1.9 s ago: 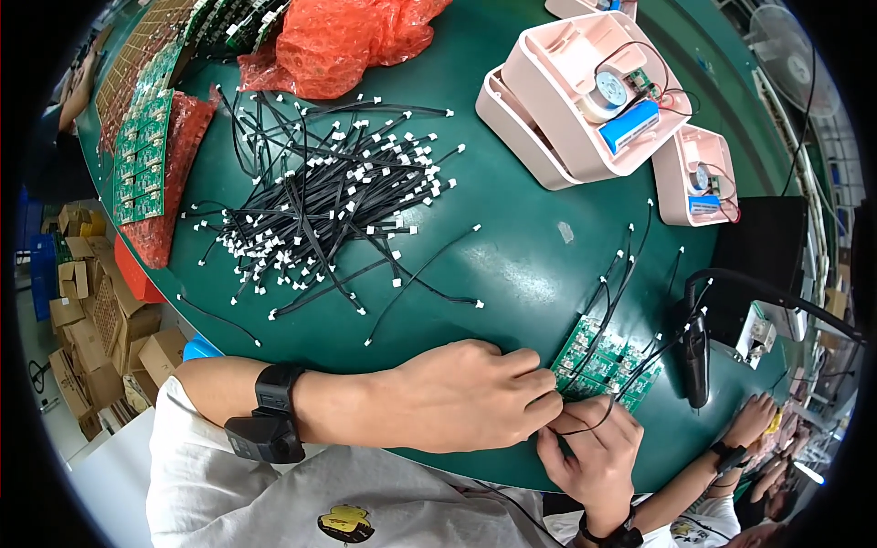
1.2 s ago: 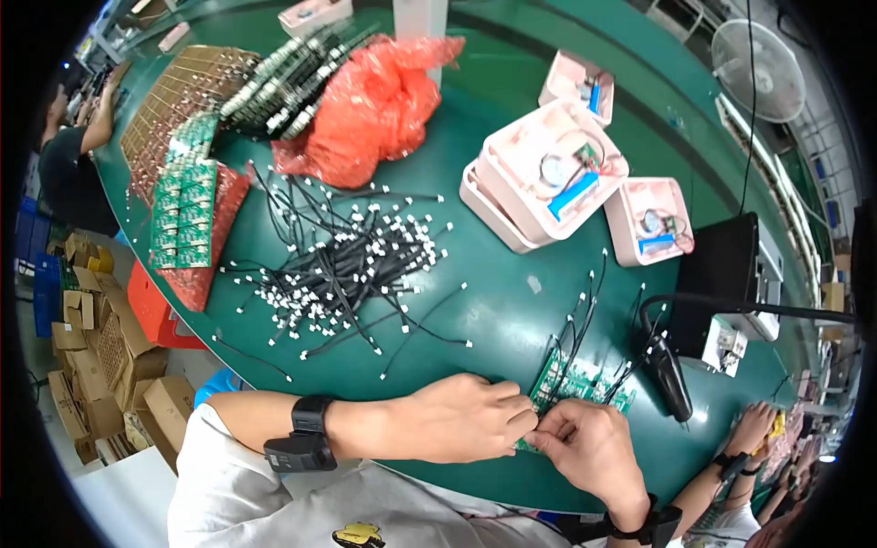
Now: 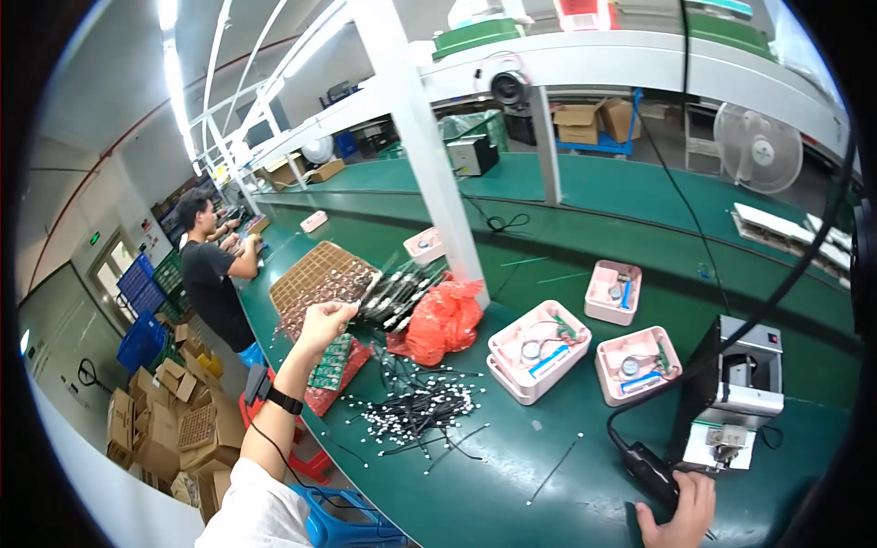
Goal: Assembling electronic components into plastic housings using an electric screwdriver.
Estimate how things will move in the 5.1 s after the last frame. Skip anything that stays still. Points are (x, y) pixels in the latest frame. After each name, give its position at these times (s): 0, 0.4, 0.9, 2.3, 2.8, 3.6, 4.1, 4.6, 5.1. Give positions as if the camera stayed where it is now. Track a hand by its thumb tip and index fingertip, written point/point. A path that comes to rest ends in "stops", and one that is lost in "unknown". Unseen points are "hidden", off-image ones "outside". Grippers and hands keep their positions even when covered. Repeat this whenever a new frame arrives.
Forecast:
black electric screwdriver: (655, 478) (645, 484) (616, 486) (827, 410) (818, 409) (804, 408) (814, 409) stops
pink plastic housing with electronics: (639, 366) (639, 366) (639, 366) (639, 366) (639, 366) (639, 366) (636, 393) (622, 451) (618, 451)
pink plastic housing with electronics: (612, 292) (612, 292) (617, 292) (618, 457) stops
left hand: (350, 310)/(348, 309) (534, 254)/(497, 214) (633, 316)/(603, 267) (544, 494)/(529, 483) (410, 412)/(401, 408) (430, 414)/(418, 402) (625, 432)/(644, 376) (590, 492)/(638, 459) (622, 475)/(640, 465)
right hand: (651, 504)/(679, 473) (653, 503)/(675, 484) (632, 509)/(654, 493) (817, 396)/(806, 397) unknown

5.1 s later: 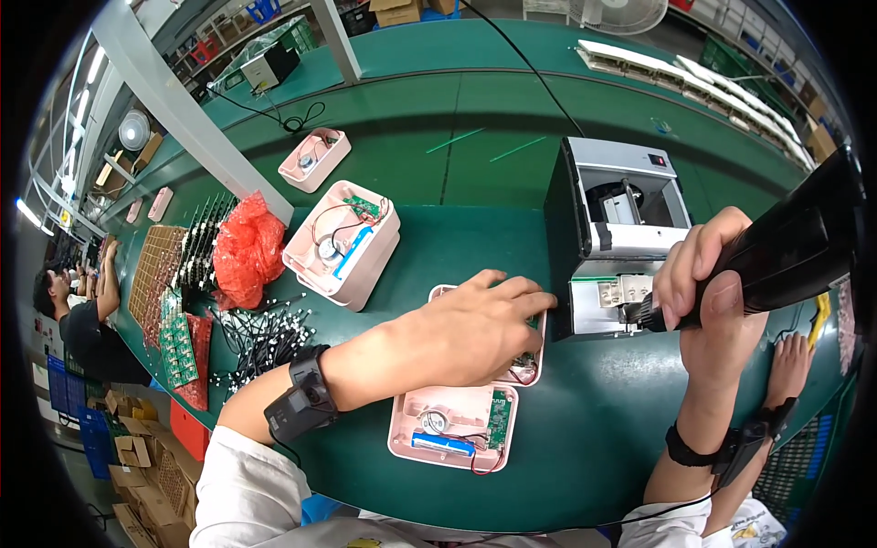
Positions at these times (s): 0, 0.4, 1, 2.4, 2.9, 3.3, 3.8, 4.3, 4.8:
black electric screwdriver: (767, 260) (771, 250) (765, 256) (765, 264) (664, 310) (655, 326) (773, 340) (657, 375) (629, 361)
pink plastic housing with electronics: (488, 336) (491, 335) (491, 335) (495, 364) (480, 374) (472, 376) (463, 377) (446, 350) (441, 352)
left hand: (508, 361)/(528, 342) (510, 356)/(523, 342) (508, 346)/(508, 338) (502, 411)/(521, 367) (520, 438)/(527, 390) (513, 435)/(527, 390) (481, 423)/(521, 335) (486, 402)/(506, 308) unknown
right hand: (722, 284)/(702, 262) (721, 276)/(702, 258) (737, 270)/(706, 257) (728, 266)/(701, 285) (574, 350)/(590, 315) (540, 357)/(575, 326) (789, 355)/(762, 300) (598, 443)/(602, 363) (539, 429)/(564, 356)

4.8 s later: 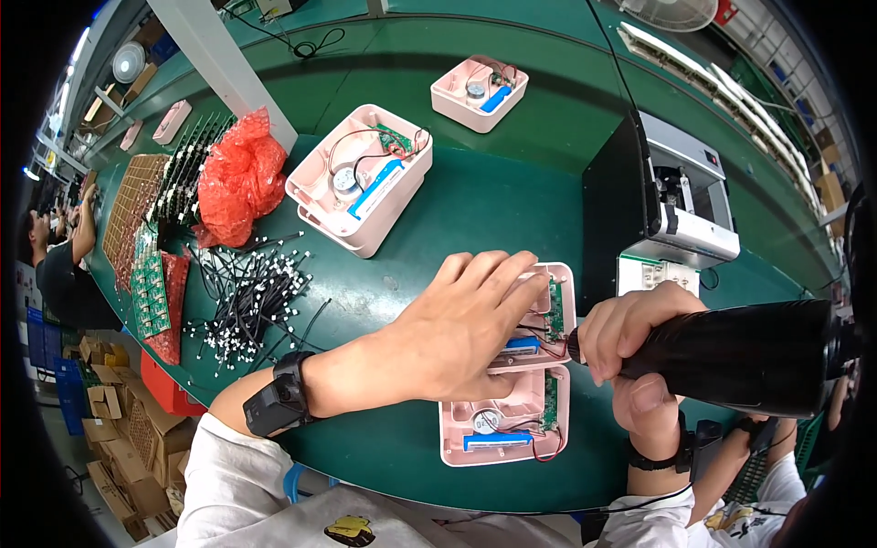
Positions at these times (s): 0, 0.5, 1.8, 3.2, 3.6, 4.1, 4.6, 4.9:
black electric screwdriver: (713, 353) (707, 344) (818, 282) (729, 309) (723, 305) (798, 330) (734, 370) (714, 348)
pink plastic housing with electronics: (526, 322) (522, 322) (561, 120) stops
pink plastic housing with electronics: (478, 93) (478, 93) (533, 88) (556, 343) (548, 350) (542, 324) (536, 326) (530, 325)
right hand: (637, 421)/(629, 339) (600, 384)/(615, 331) (785, 283)/(758, 275) (681, 342)/(654, 293) (633, 330)/(634, 296) (826, 368)/(800, 308) (673, 455)/(661, 361) (629, 420)/(626, 348)

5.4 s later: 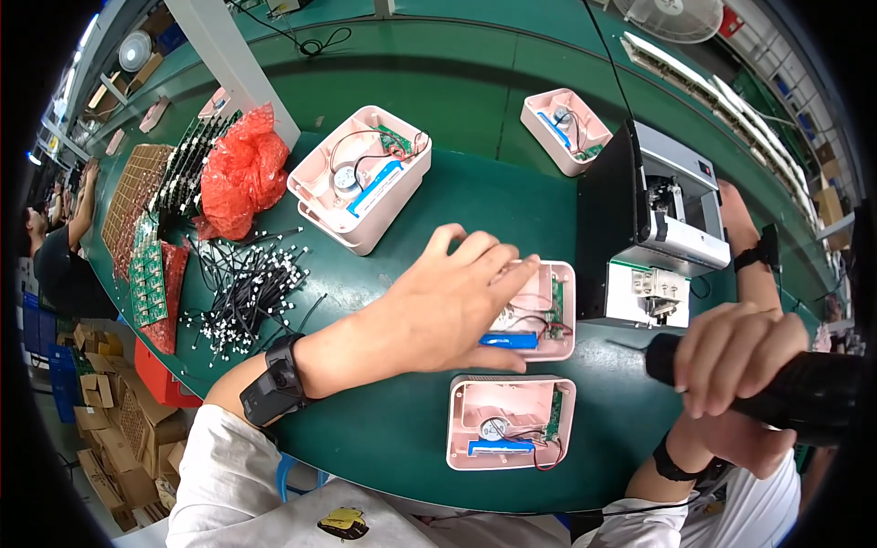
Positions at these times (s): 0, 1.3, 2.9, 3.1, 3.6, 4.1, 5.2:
black electric screwdriver: (761, 384) (708, 344) (788, 356) (779, 334) (714, 378) (694, 381) (733, 418)
pink plastic housing with electronics: (511, 422) (522, 363) (519, 339) (517, 335) (516, 336) (519, 336) (569, 103)
pink plastic housing with electronics: (518, 311) (589, 138) stops
pink plastic housing with electronics: (359, 171) (359, 171) (359, 171) (359, 171) (359, 171) (359, 171) (520, 382)
left hand: (513, 357)/(531, 262) (487, 400)/(542, 312) (511, 385)/(528, 280) (509, 381)/(525, 277) (509, 383)/(528, 276) (508, 382)/(529, 276) (494, 412)/(546, 329)
right hand: (752, 491)/(751, 385) (649, 382)/(636, 325) (803, 402)/(776, 331) (793, 367)/(759, 328) (595, 455)/(622, 375) (580, 444)/(604, 382) (728, 498)/(722, 400)

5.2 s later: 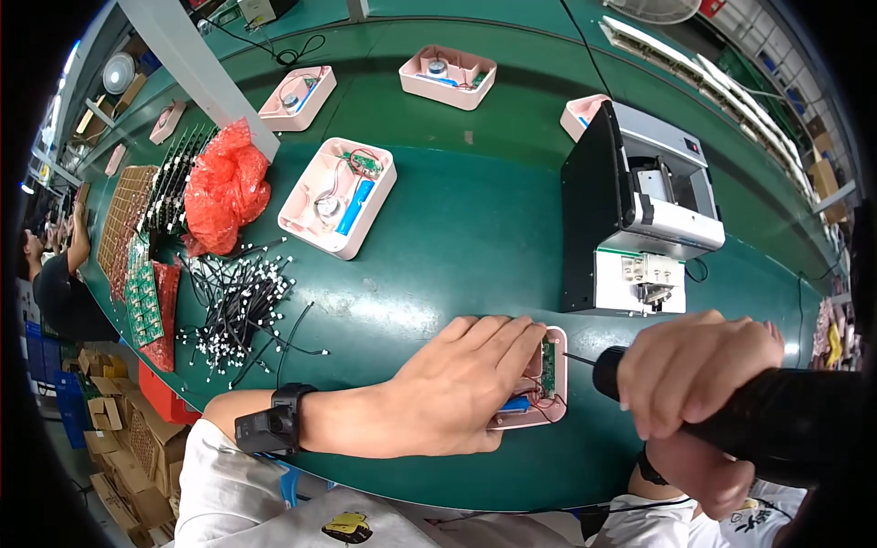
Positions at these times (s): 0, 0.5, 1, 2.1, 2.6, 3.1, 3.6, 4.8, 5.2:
black electric screwdriver: (726, 407) (693, 355) (688, 358) (699, 381) (678, 351) (695, 348) (810, 302) (725, 342) (718, 338)
pink plastic housing with electronics: (507, 379) (508, 382) (506, 380) (501, 319) (487, 317) (479, 315) (550, 101) stops
pink plastic housing with electronics: (296, 97) (296, 97) (296, 97) (296, 97) (296, 97) (296, 97) (381, 95) (536, 380) (524, 369)
left hand: (485, 411)/(530, 324) (488, 418)/(537, 334) (489, 417)/(536, 333) (489, 367)/(501, 265) (491, 370)/(502, 264) (487, 347)/(500, 244) (415, 95)/(361, 76) (501, 412)/(542, 320) (503, 412)/(541, 323)
right hand: (724, 492)/(714, 388) (602, 438)/(611, 349) (565, 436)/(597, 358) (632, 502)/(641, 371) (628, 403)/(616, 333) (661, 412)/(634, 333) (770, 293)/(751, 274) (627, 406)/(630, 338) (631, 394)/(630, 333)

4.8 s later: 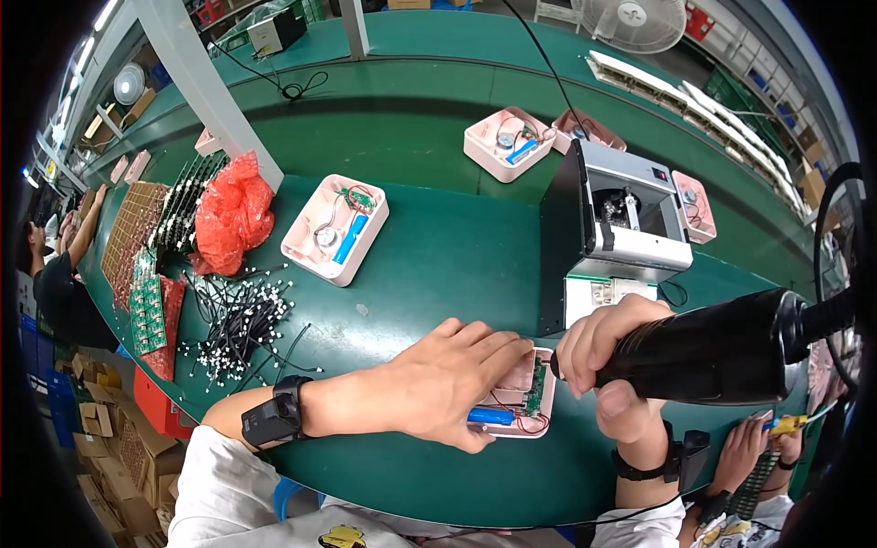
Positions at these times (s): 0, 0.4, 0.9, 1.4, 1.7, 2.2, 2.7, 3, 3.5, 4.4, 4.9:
black electric screwdriver: (685, 353) (676, 350) (665, 344) (746, 334) (696, 382) (660, 364) (724, 366) (760, 319) (731, 376) (663, 378) (670, 369)
pink plastic housing with electronics: (334, 229) (334, 229) (334, 229) (334, 229) (334, 229) (334, 229) (334, 229) (314, 224) (450, 342) (484, 392) hidden
pink plastic housing with electronics: (499, 390) (494, 386) (501, 387) (494, 353) (496, 353) (496, 355) (465, 267) (419, 149) stops
left hand: (483, 431)/(522, 344) (484, 431)/(521, 346) (483, 428)/(524, 343) (493, 402)/(493, 304) (498, 396)/(495, 302) (499, 406)/(494, 302) (466, 310)/(443, 216) (377, 239)/(328, 178) (477, 429)/(506, 359) (497, 432)/(501, 348) unknown
right hand: (581, 413)/(593, 355) (585, 403)/(594, 350) (571, 394)/(583, 347) (732, 376)/(720, 321) (638, 480)/(638, 380) (577, 443)/(583, 367) (758, 434)/(723, 361) (765, 341)/(728, 309) (729, 447)/(705, 368) (515, 422)/(558, 373) (550, 418)/(577, 366)

